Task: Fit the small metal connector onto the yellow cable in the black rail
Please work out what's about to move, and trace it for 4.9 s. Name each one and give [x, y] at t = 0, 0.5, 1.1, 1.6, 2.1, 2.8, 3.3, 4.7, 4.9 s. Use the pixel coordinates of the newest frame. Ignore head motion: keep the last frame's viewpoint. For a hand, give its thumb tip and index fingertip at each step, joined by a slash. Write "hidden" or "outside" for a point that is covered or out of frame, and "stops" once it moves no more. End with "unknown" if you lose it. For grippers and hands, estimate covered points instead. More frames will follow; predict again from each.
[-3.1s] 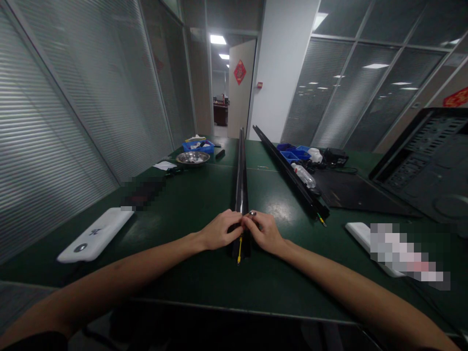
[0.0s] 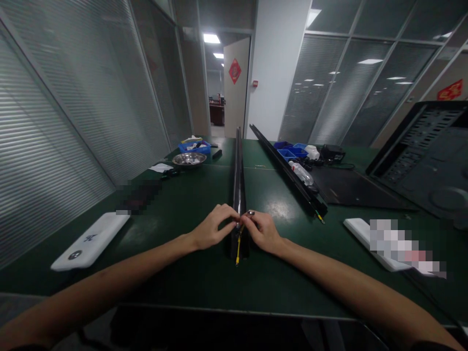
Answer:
left hand: [237, 221]/[240, 220] [241, 231]/[242, 232] stops

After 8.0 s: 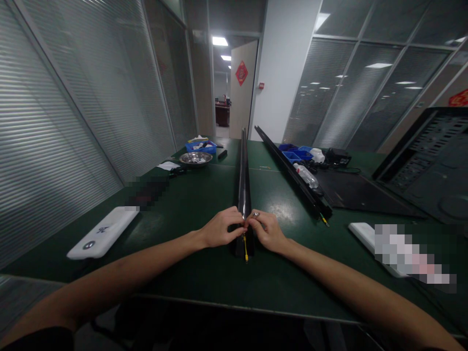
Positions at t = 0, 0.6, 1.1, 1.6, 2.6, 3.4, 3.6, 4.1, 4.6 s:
left hand: [246, 230]/[245, 232] [246, 229]/[245, 232] [246, 230]/[245, 233] [246, 229]/[246, 232] [243, 214]/[246, 216] [241, 221]/[246, 224] [242, 225]/[246, 228] [245, 228]/[247, 229] [246, 228]/[247, 229]

